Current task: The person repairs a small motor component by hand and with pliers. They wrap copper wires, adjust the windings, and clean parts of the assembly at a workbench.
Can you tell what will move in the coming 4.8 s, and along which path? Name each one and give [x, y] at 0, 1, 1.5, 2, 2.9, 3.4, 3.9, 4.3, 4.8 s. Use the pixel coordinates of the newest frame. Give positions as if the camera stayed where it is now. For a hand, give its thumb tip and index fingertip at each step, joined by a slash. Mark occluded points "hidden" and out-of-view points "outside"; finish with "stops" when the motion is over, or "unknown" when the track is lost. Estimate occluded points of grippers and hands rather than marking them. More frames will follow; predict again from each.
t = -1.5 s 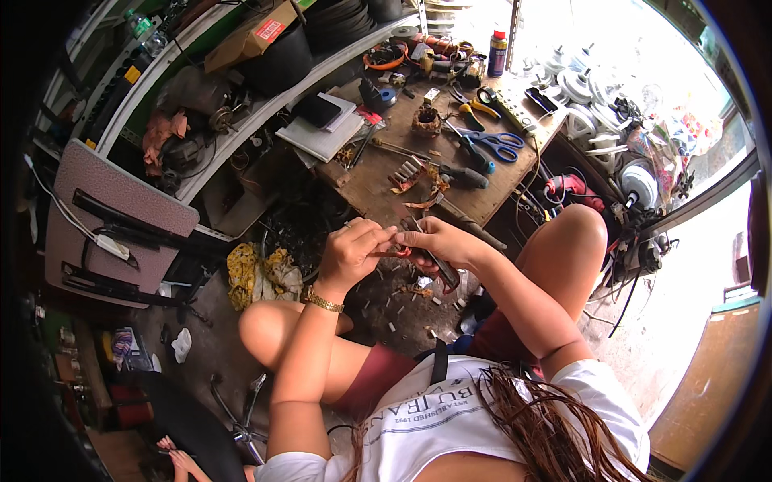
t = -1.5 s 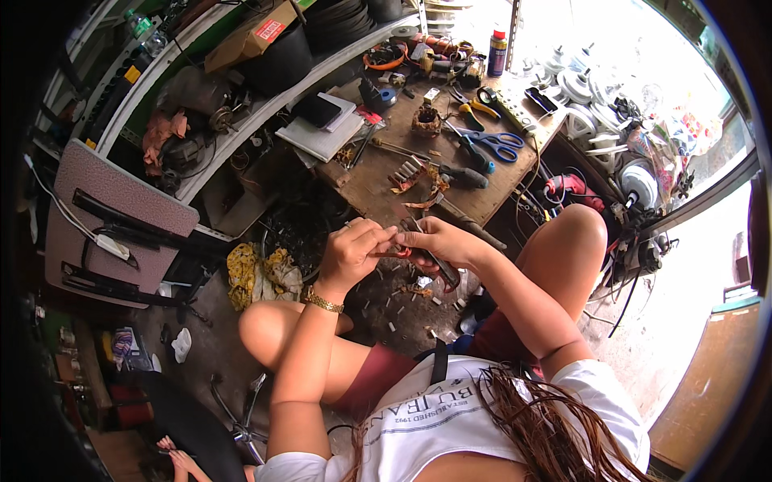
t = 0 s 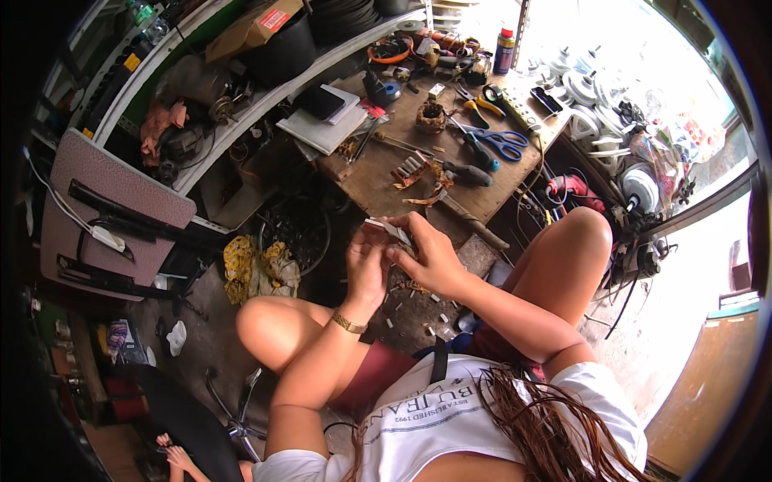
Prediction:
red-handled utility knife: [408, 243] [401, 245] [388, 242] [375, 248] [406, 240] [412, 226] [426, 226] [442, 230] [414, 237]
small copper coil piece: [376, 225] [376, 223] [375, 220] [365, 232] [383, 237] [392, 248] [374, 235] [399, 224] [393, 222]
left hand: [383, 234]/[384, 220] [378, 220]/[380, 221] [378, 219]/[384, 219] [374, 233]/[371, 229] [390, 239]/[391, 240] [391, 243]/[392, 244] [378, 237]/[387, 234] [390, 226]/[388, 210] [387, 233]/[382, 227]
right hand: [394, 248]/[399, 224] [396, 254]/[388, 217] [394, 254]/[383, 221] [389, 260]/[370, 234] [397, 256]/[401, 244] [406, 240]/[413, 227] [404, 239]/[405, 227] [415, 226]/[420, 235] [411, 239]/[407, 204]

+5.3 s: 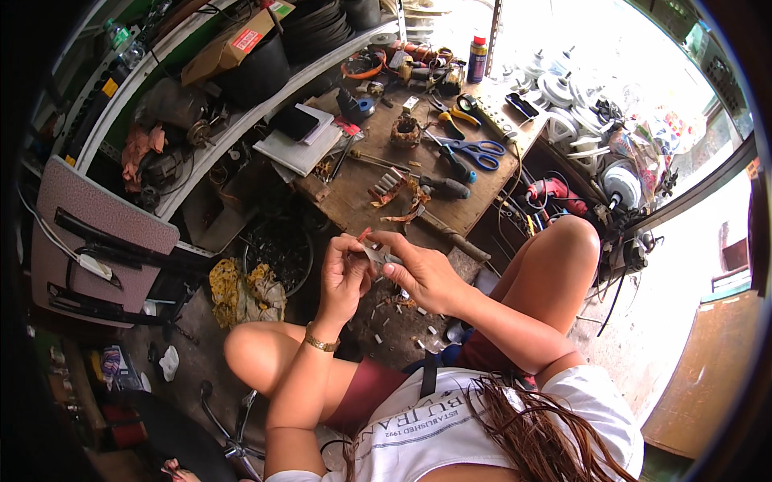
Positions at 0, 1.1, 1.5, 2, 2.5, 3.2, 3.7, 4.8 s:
red-handled utility knife: [390, 260] [389, 259] [390, 266] [387, 274] [385, 274] [379, 277] [381, 276] [384, 270]
small copper coil piece: [368, 242] [363, 246] [356, 256] [359, 263] [358, 264] [357, 268] [358, 262] [356, 252]
left hand: [366, 258]/[359, 251] [357, 256]/[357, 252] [337, 250]/[345, 255] [339, 252]/[347, 259] [343, 258]/[350, 265] [341, 264]/[346, 266] [351, 268]/[352, 263] [352, 252]/[340, 238]
right hand: [385, 268]/[378, 235] [386, 264]/[382, 236] [391, 272]/[379, 245] [385, 281]/[376, 257] [382, 281]/[381, 262] [380, 283]/[371, 262] [378, 286]/[370, 258] [383, 278]/[379, 232]

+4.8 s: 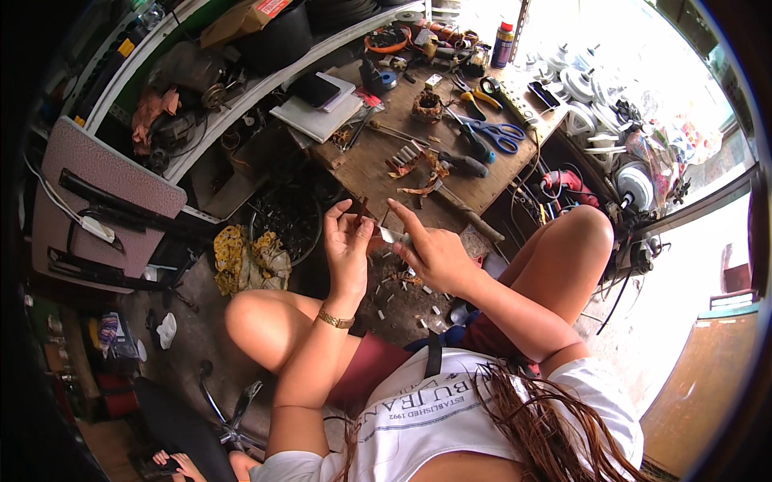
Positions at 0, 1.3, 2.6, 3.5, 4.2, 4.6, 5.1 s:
red-handled utility knife: [399, 240] [399, 231] [391, 231] [428, 224] [430, 255] [409, 162] [409, 162]
small copper coil piece: [372, 219] [369, 215] [376, 225] [379, 222] [381, 224] [387, 221] [394, 226]
claw hammer: [464, 211] [464, 211] [464, 211] [464, 211] [464, 211] [464, 211] [449, 200]
left hand: [368, 220]/[356, 205] [372, 227]/[369, 223] [372, 229]/[369, 227] [379, 227]/[371, 209] [381, 230]/[383, 220] [386, 228]/[380, 218] [392, 232]/[386, 221]
right hand: [397, 248]/[397, 201] [401, 245]/[391, 206] [388, 238]/[390, 214] [404, 220]/[409, 209] [398, 217]/[408, 210] [413, 115]/[438, 91] [464, 201]/[468, 194]

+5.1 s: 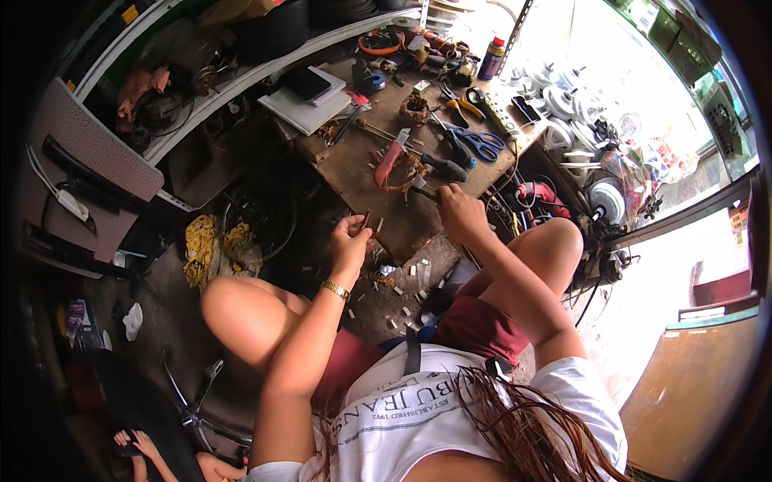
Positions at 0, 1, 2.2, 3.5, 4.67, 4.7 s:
claw hammer: [434, 196] [422, 228] [474, 187] [467, 199] [427, 229] [427, 225]
copper winding ring with white insulation: [402, 169] [402, 169] [402, 169] [388, 150] [383, 213] [379, 210]
left hand: [369, 229]/[363, 219] [367, 226]/[364, 215] [184, 155]/[182, 161] [391, 172]/[374, 159] [369, 237]/[373, 235] [369, 237]/[373, 235]
right hand: [441, 203]/[445, 197] [425, 231]/[432, 226] [470, 201]/[467, 199] [452, 215]/[456, 201] [429, 233]/[435, 226] [426, 237]/[433, 231]

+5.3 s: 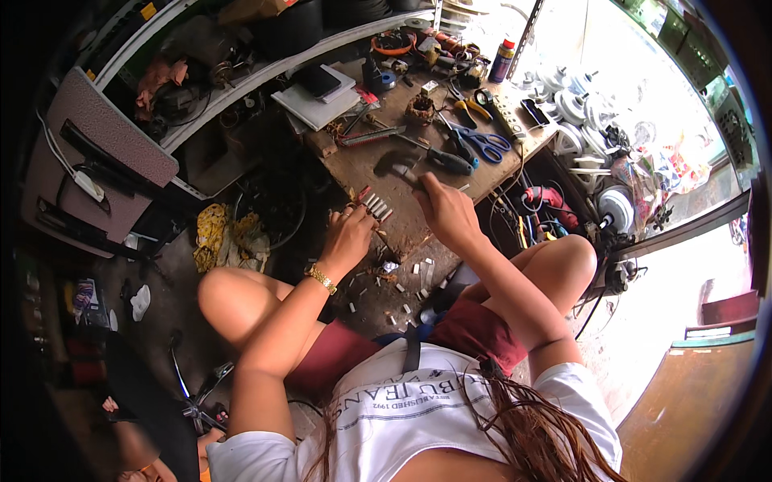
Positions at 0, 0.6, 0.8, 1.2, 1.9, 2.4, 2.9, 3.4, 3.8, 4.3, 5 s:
red-handled utility knife: [370, 136] [370, 136] [370, 136] [370, 136] [370, 136] [370, 136] [370, 136] [356, 145] [381, 148] [373, 213] [383, 211]
claw hammer: [415, 181] [414, 185] [410, 192] [434, 178] stops
copper winding ring with white insulation: [372, 210] [376, 212] [373, 212] [368, 215] [362, 223] [343, 214] [345, 205] [328, 184] [313, 189] [314, 185] [327, 188]
left hand: [369, 231]/[372, 228] [369, 229]/[372, 224] [371, 231]/[368, 226] [366, 218]/[362, 217] [369, 236]/[372, 228] [341, 222]/[341, 208] [342, 215]/[330, 199] [300, 183]/[308, 180] [298, 194]/[303, 187] [312, 185]/[312, 183] [307, 183]/[322, 178]
right hand: [419, 193]/[427, 187] [415, 201]/[424, 193] [415, 203]/[421, 195] [422, 188]/[423, 173] [378, 228]/[386, 219] [416, 240]/[411, 225] [364, 199]/[359, 184] [364, 143]/[372, 135] [378, 163]/[388, 136] [374, 202]/[366, 200] [380, 219]/[380, 207]

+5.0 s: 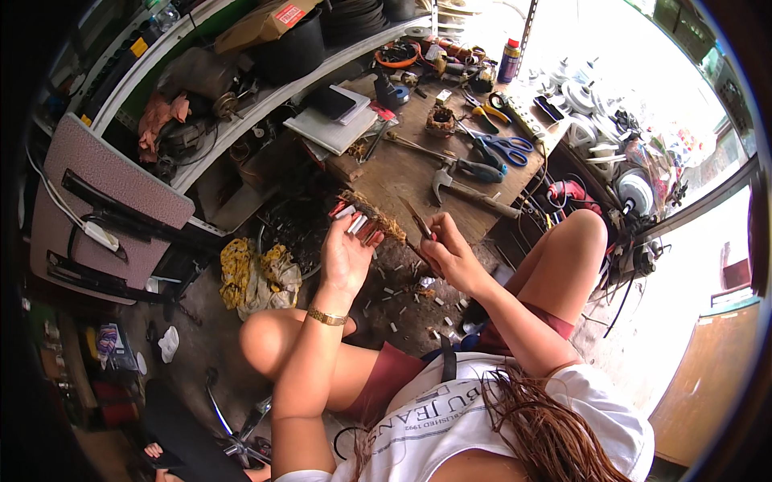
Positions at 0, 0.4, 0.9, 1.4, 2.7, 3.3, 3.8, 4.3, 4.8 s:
red-handled utility knife: [427, 234] [398, 229] [395, 232] [389, 228] [398, 228] [382, 232] [372, 217] [382, 225] [392, 233]
copper winding ring with white insulation: [368, 218] [368, 215] [367, 215] [360, 216] [369, 213] [356, 216] [350, 210] [361, 211] [359, 208]
left hand: [344, 215]/[357, 207] [351, 217]/[367, 205] [351, 219]/[367, 207] [355, 228]/[361, 215] [362, 223]/[368, 209] [358, 231]/[355, 215] [356, 227]/[352, 208] [377, 226]/[374, 210] [362, 219]/[364, 204]
right hand: [424, 241]/[421, 230] [398, 239]/[400, 209] [394, 242]/[390, 214] [382, 236]/[388, 219] [405, 231]/[405, 205] [379, 238]/[378, 213] [374, 220]/[377, 208] [383, 212]/[380, 216] [391, 242]/[387, 205]

